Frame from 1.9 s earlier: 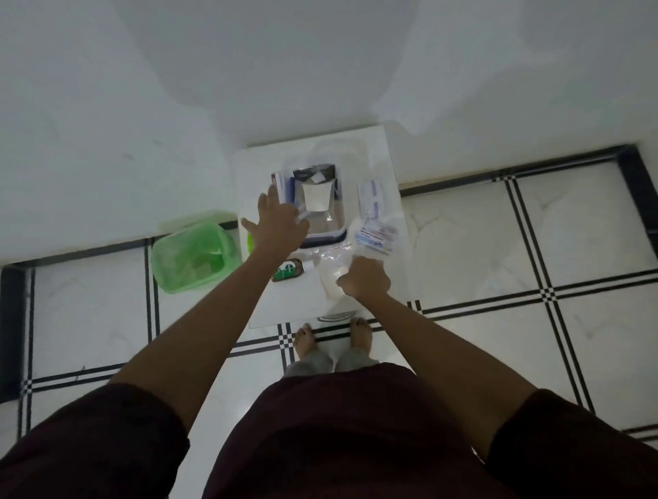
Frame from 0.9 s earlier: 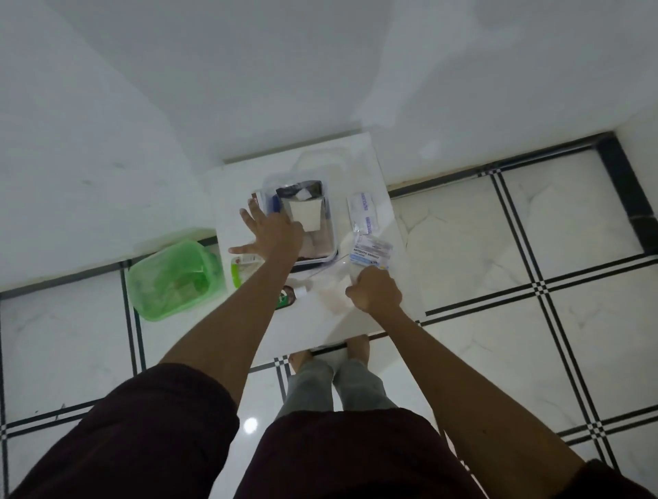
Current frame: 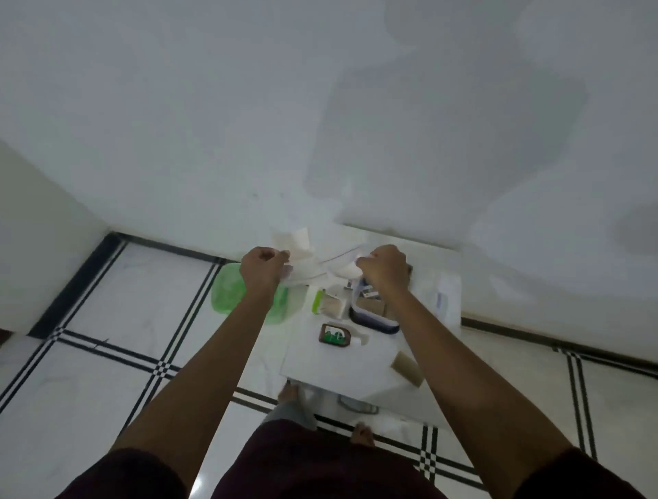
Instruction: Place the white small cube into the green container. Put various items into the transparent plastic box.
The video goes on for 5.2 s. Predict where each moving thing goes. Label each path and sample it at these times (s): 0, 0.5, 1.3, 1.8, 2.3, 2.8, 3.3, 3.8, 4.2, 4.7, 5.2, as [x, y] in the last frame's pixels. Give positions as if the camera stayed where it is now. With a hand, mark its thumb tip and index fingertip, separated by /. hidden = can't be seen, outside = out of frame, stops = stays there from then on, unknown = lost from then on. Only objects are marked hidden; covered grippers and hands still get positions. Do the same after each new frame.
white paper piece: [293, 245] [244, 270] [260, 299] stops
clear plastic wrapper: [334, 266] [264, 254] [228, 276] hidden hidden hidden hidden hidden hidden hidden hidden
cotton swab tub with green cap: [329, 305] [329, 305] [329, 305] [329, 305] [329, 305] [329, 305] [339, 302] [327, 288] [378, 275] [386, 301] [376, 291]
silver pill blister pack: [439, 301] [439, 301] [439, 301] [439, 301] [439, 301] [435, 298] [431, 295] [428, 294] [437, 272] [398, 251] [387, 261]
left hand: [288, 254]/[281, 259] [228, 262]/[224, 260] [225, 293]/[224, 291] [250, 266]/[253, 258] [337, 304]/[343, 292] [335, 300]/[344, 286] [336, 312]/[343, 294] [325, 302]/[330, 277] [372, 287]/[379, 263] [387, 302]/[387, 298] [375, 313]/[382, 296]
right hand: [362, 263]/[369, 270] [278, 258]/[278, 257] [258, 294]/[261, 296] [269, 271]/[270, 266] [370, 298]/[370, 290] [418, 296]/[425, 289] [415, 304]/[438, 307] [418, 303]/[435, 304] [440, 283]/[441, 284] [396, 264]/[397, 264] [388, 287]/[388, 289]

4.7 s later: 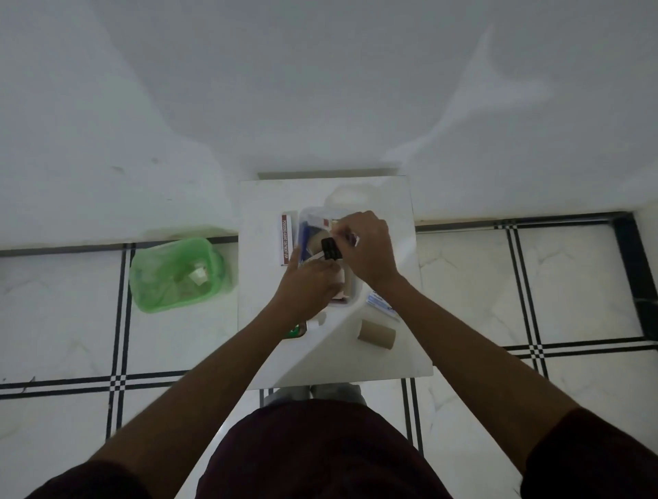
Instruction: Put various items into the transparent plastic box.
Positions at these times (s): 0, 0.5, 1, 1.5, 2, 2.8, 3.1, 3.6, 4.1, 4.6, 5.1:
cotton swab tub with green cap: [337, 280] [322, 273] [325, 270] [322, 283] stops
silver pill blister pack: [335, 226] [325, 235] [332, 245] [332, 245] [332, 245] [332, 245] [332, 245] [332, 245] [332, 245] hidden hidden
brown antiseptic bottle with green label: [297, 329] [297, 329] [297, 329] [297, 329] [292, 328] [248, 291] [304, 248] [324, 238] [318, 223] [332, 238] [332, 236]
tan bandage roll: [376, 334] [376, 334] [376, 334] [369, 332] [369, 315] [365, 269] [352, 228] [346, 250] [327, 251] [331, 258] [329, 258]
left hand: [339, 282]/[337, 273] [327, 299]/[330, 275] [321, 288]/[323, 266] [298, 288]/[302, 270] [296, 344]/[289, 319] [246, 313]/[240, 293] [293, 265]/[295, 236] [309, 251]/[314, 221] [302, 236]/[305, 208] [314, 242]/[322, 226] [279, 237]/[277, 227]
right hand: [338, 233]/[339, 234] [335, 255]/[335, 259] [367, 273]/[368, 271] [373, 344]/[368, 325] [369, 332]/[366, 310] [360, 287]/[363, 255] [348, 248]/[350, 219] [336, 252]/[342, 232] [349, 255]/[341, 245] [350, 263]/[343, 263] [373, 288]/[382, 266]

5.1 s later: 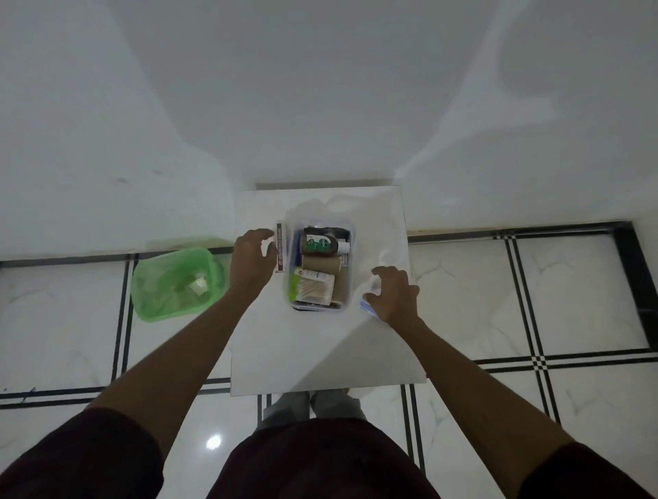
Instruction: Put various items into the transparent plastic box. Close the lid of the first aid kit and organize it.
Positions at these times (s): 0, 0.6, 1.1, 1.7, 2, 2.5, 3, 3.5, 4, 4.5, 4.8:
blue and white adhesive bandage pack: [369, 306] [362, 285] [356, 215] [317, 268] [313, 262] [322, 260] [329, 257] [316, 257] stops
long white ointment carton: [280, 247] [281, 236] [260, 216] [268, 229] [288, 231] [307, 236] [331, 235] [309, 232] stops
black first aid lid: [314, 310] [314, 310] [314, 310] [314, 310] [314, 310] [314, 310] [314, 310] [314, 310] [343, 268] [354, 264] [350, 248]
left hand: [272, 244]/[271, 234] [284, 254]/[273, 243] [272, 237]/[265, 233] [280, 239]/[273, 220] [293, 240]/[285, 218] [303, 246]/[298, 223] [316, 239]/[326, 225] [293, 254]/[280, 233] [273, 273]/[275, 271] [275, 269]/[278, 261] [283, 267]/[286, 267]
right hand: [365, 294]/[374, 273] [372, 293]/[373, 289] [364, 243]/[364, 242] [316, 292]/[316, 292] [324, 259]/[322, 262] [346, 250]/[347, 251] [348, 263]/[350, 258] [359, 254]/[361, 246] [340, 299]/[349, 299] [360, 292]/[370, 282] [347, 266]/[352, 259]

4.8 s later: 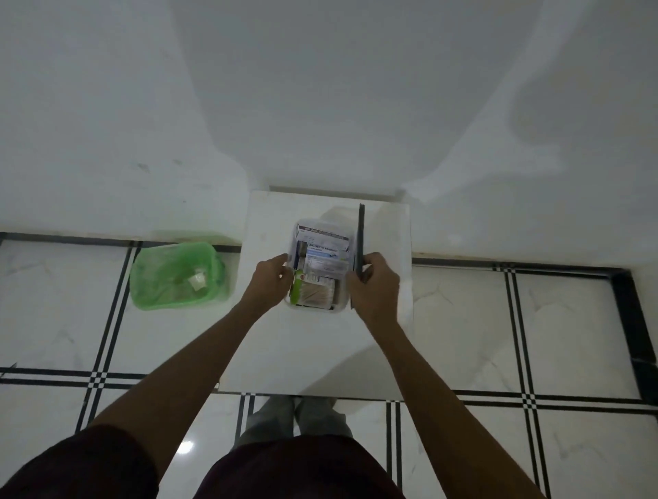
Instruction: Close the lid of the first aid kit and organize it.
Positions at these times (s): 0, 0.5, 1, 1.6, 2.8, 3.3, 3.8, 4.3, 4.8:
black first aid lid: [360, 252] [331, 262] [316, 263] [318, 265] [318, 253] stops
transparent plastic box: [321, 265] [296, 263] hidden hidden hidden hidden hidden hidden hidden
left hand: [288, 267]/[291, 268] [305, 271]/[301, 278] [286, 271]/[284, 278] [287, 276]/[280, 282] [310, 257]/[294, 228] [307, 254]/[295, 223] [313, 254]/[299, 225] [313, 252]/[298, 223] [310, 272]/[298, 244]
right hand: [352, 273]/[358, 267] [299, 301]/[308, 288] [344, 298]/[347, 302] [341, 301]/[349, 300] [314, 278]/[349, 250] [347, 240]/[346, 246] [319, 249]/[342, 223] [320, 248]/[340, 222] [317, 278]/[337, 254]

